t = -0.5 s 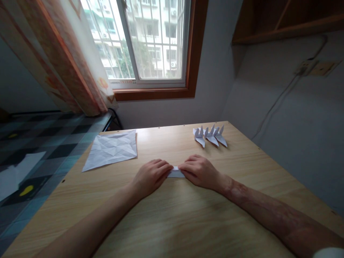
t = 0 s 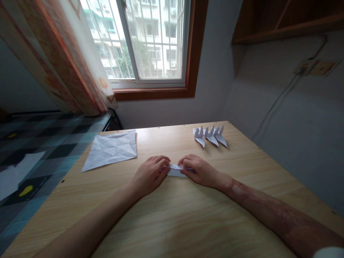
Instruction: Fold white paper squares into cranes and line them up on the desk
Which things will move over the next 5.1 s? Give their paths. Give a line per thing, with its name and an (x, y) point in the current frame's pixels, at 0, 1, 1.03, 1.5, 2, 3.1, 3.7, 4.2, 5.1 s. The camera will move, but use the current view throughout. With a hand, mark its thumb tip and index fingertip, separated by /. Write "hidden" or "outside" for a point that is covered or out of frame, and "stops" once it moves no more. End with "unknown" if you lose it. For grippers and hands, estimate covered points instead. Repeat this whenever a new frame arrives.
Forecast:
white folded paper crane: (176, 171) (180, 151) (180, 149) (172, 153) (172, 157) (175, 158) (174, 161) (174, 161) (170, 156)
left hand: (169, 169)/(170, 169) (171, 161)/(172, 160) (173, 160)/(173, 159) (172, 158)/(165, 157) (173, 157)/(170, 161) (174, 157)/(171, 153) (175, 159)/(172, 150) (172, 156)/(170, 156) (170, 153)/(169, 154)
right hand: (182, 172)/(184, 173) (185, 152)/(186, 152) (184, 151)/(186, 150) (174, 155)/(176, 154) (174, 158)/(177, 157) (174, 156)/(174, 153) (175, 158)/(172, 152) (173, 156)/(173, 158) (177, 154)/(173, 151)

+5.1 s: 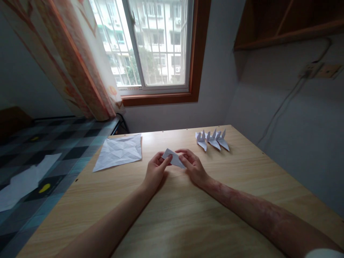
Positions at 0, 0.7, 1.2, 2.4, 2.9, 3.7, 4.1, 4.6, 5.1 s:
left hand: (173, 156)/(172, 157) (164, 151)/(166, 156) (163, 151)/(165, 156) (163, 151)/(164, 157) (167, 155)/(167, 158) (171, 158)/(170, 155) (179, 163)/(174, 161) (177, 160)/(174, 159) (178, 160)/(178, 168)
right hand: (179, 157)/(176, 154) (174, 167)/(172, 157) (172, 171)/(171, 158) (171, 168)/(174, 168) (176, 162)/(175, 161) (179, 157)/(179, 156) (182, 154)/(181, 157) (179, 155)/(182, 153) (185, 153)/(186, 154)

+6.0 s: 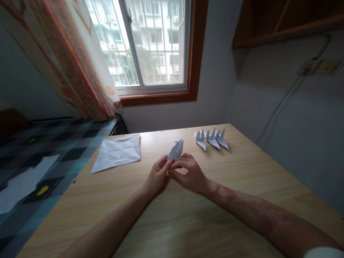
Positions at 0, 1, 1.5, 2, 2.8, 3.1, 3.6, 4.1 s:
left hand: (174, 159)/(176, 163) (177, 161)/(176, 160) (175, 160)/(173, 161) (176, 160)/(174, 164) (168, 154)/(171, 158) (169, 156)/(164, 149) (171, 162)/(174, 150) (169, 159)/(173, 158)
right hand: (170, 170)/(172, 173) (178, 156)/(175, 158) (176, 158)/(177, 161) (175, 159)/(178, 164) (174, 159)/(174, 163) (178, 154)/(180, 157) (178, 157)/(178, 158) (178, 156)/(177, 157)

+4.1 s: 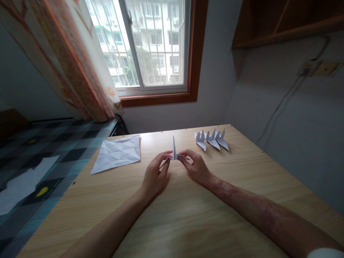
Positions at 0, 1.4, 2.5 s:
right hand: (178, 157)/(177, 158) (180, 157)/(181, 152) (183, 152)/(182, 150)

